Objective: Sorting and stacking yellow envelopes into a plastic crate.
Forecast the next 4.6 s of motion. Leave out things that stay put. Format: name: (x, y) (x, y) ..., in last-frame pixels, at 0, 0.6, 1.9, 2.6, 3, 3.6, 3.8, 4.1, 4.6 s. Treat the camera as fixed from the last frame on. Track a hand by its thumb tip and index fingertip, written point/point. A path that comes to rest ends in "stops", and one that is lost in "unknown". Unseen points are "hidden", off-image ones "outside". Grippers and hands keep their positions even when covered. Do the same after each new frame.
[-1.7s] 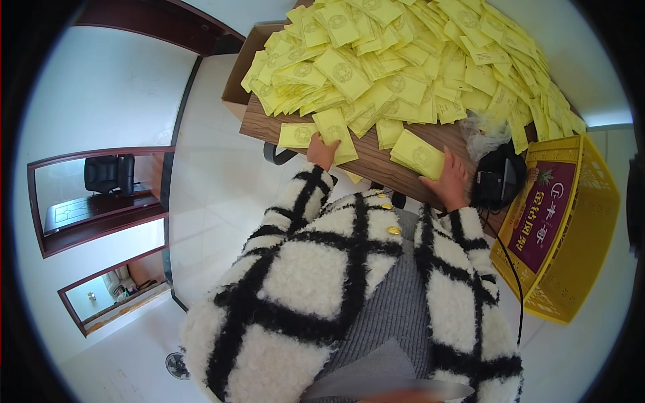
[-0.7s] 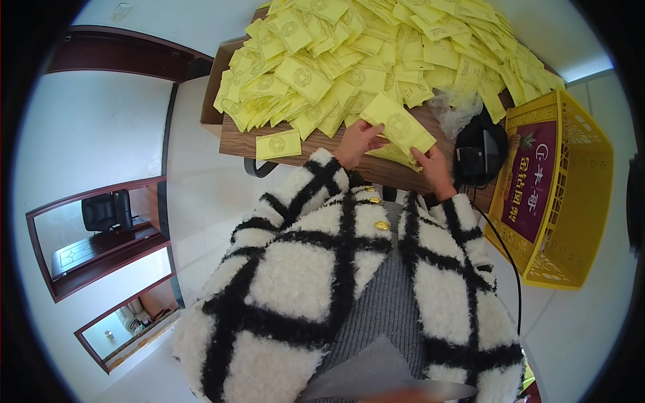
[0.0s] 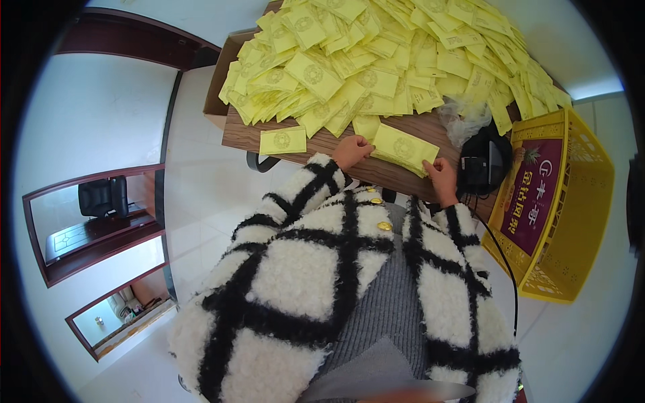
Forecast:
yellow envelope: (283, 140) (284, 142) (291, 150) (422, 153) (418, 158) stops
left hand: (371, 148)/(367, 151) (285, 150)/(272, 134) (289, 146)/(279, 141) (418, 145)/(423, 137) (406, 170)/(426, 137) (398, 168)/(419, 138) (398, 166)/(414, 141) stops
right hand: (425, 162)/(431, 167) (443, 153)/(438, 158) (444, 155)/(442, 158) (442, 159)/(437, 165) (431, 161)/(434, 166) (427, 162)/(434, 164) (419, 163)/(439, 148) (409, 171)/(421, 140) (409, 171)/(417, 139)

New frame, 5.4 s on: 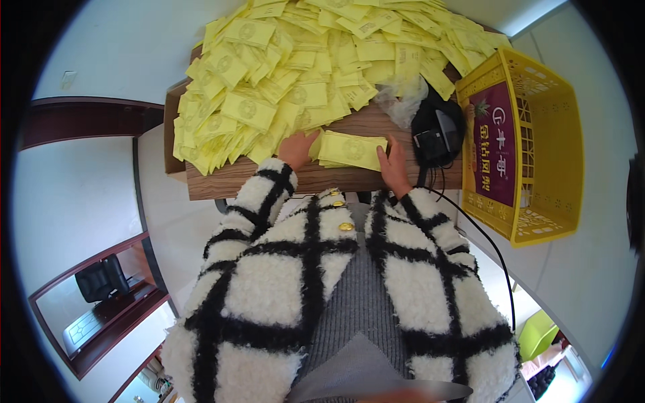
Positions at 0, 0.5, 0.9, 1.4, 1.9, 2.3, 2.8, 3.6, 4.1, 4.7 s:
left hand: (310, 155)/(318, 132) (314, 149)/(317, 129) (315, 149)/(315, 132) (313, 152)/(312, 133) (307, 149)/(309, 133) (309, 147)/(313, 132) (303, 154)/(297, 142) (285, 138)/(283, 142) (290, 144)/(290, 149) (281, 131)/(284, 131)
right hand: (378, 149)/(391, 137) (387, 156)/(393, 149) (385, 161)/(391, 155) (378, 184)/(384, 186) (373, 213)/(372, 212) (372, 194)/(374, 192) (376, 173)/(379, 171) (381, 171)/(384, 169) (376, 171)/(381, 168) (377, 167)/(382, 165)

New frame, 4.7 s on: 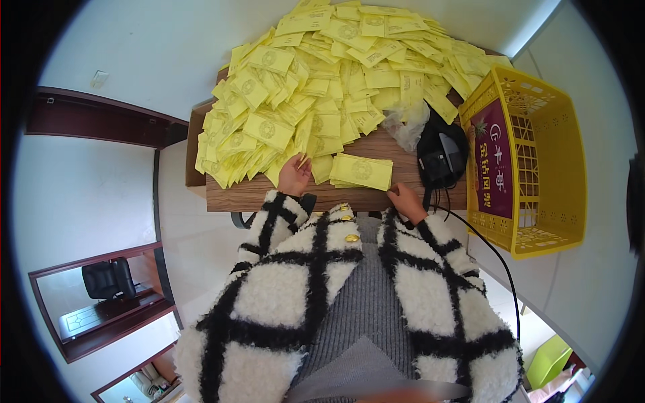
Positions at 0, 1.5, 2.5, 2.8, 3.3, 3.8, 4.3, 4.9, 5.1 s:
yellow envelope: (304, 137) (369, 171) (373, 172) (365, 172) (367, 170) (367, 170) (367, 170) hidden hidden
yellow envelope: hidden (281, 165) (281, 165) (281, 165) (281, 165) (285, 162) (289, 162) (352, 173) (355, 177)
left hand: (298, 155)/(300, 156) (360, 183)/(354, 148) (370, 193)/(375, 156) (347, 166)/(336, 145) (275, 180)/(268, 182) (275, 174)/(276, 181) (276, 174)/(279, 169) (324, 169)/(325, 159) (337, 160)/(336, 147)
right hand: (388, 194)/(394, 192) (394, 177)/(399, 184) (389, 183)/(390, 192) (395, 177)/(392, 188) (403, 170)/(400, 182) (406, 173)/(404, 183) (406, 170)/(403, 178) (396, 160)/(394, 156) (384, 166)/(382, 161)

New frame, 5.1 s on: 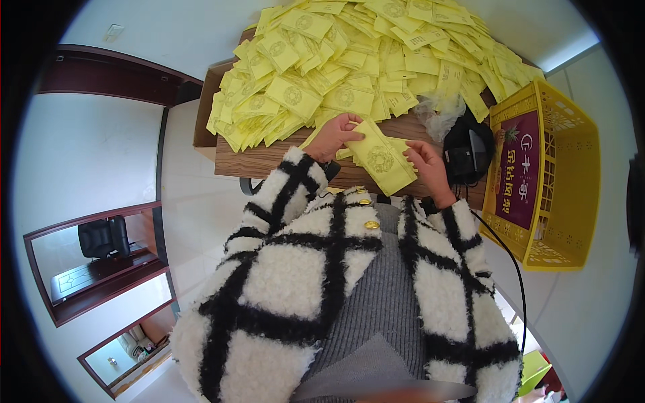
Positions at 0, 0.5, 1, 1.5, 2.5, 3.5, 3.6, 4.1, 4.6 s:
yellow envelope: (380, 158) (393, 147) (389, 142) (390, 151) hidden hidden hidden hidden hidden
left hand: (362, 137)/(362, 124) (377, 135)/(378, 129) (359, 138)/(360, 142) (372, 144)/(364, 129) (382, 184)/(381, 160) (382, 164)/(390, 135) stops
right hand: (409, 152)/(407, 147) (406, 154)/(404, 149) (417, 145)/(424, 136) (413, 149)/(422, 138) (390, 182)/(412, 150) (422, 143)/(416, 132) stops

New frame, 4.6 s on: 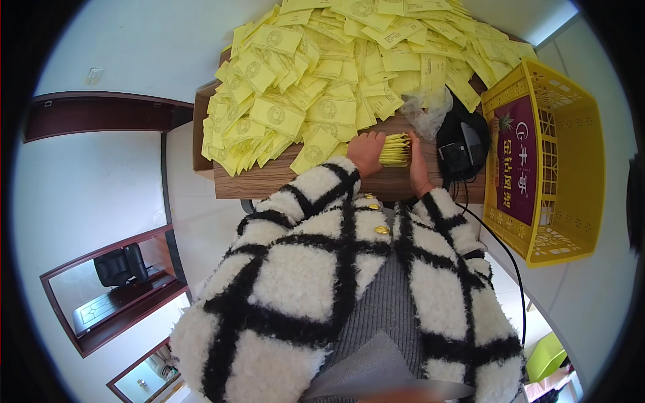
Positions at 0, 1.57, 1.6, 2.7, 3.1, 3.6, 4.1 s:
stack of yellow envelopes: (384, 150) (313, 143) (307, 147) (323, 148) (321, 139) (360, 145) (367, 149)
left hand: (380, 163)/(381, 138) (325, 154)/(309, 137) (316, 156)/(303, 140) (328, 165)/(312, 140) (318, 146)/(322, 126) (343, 150)/(364, 128) (349, 151)/(370, 130)
right hand: (418, 140)/(409, 131) (410, 149)/(406, 152) (407, 150)/(403, 153) (383, 158)/(382, 162) (374, 144)/(372, 143) (393, 127)/(392, 125) (394, 130)/(389, 128)

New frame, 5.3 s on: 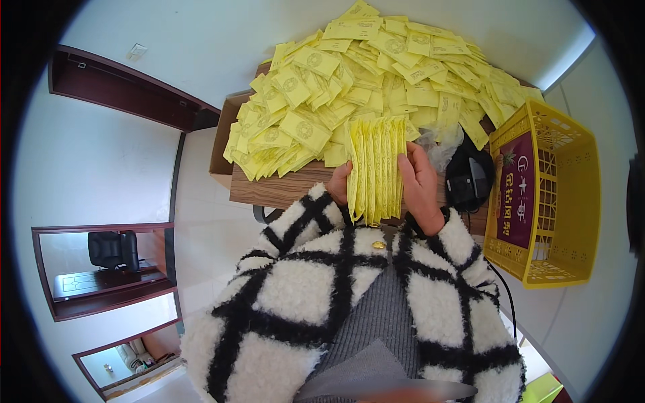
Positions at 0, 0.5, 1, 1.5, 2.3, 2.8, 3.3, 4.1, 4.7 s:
stack of yellow envelopes: (377, 168) (377, 169) (376, 170) (377, 170) (366, 144) (356, 99) (370, 68) (356, 64) (351, 98)
left hand: (348, 161)/(381, 154) (346, 163)/(380, 155) (346, 164)/(379, 155) (349, 164)/(379, 153) (357, 134)/(379, 132) (351, 89)/(367, 83) (383, 75)/(363, 52) (371, 68)/(334, 52) (355, 96)/(339, 84)
right hand: (402, 156)/(401, 146) (392, 164)/(400, 147) (392, 165)/(400, 146) (383, 171)/(403, 143) (403, 153)/(403, 145) (364, 174)/(359, 165) (375, 147)/(362, 146) (373, 150)/(363, 149) (363, 160)/(357, 168)

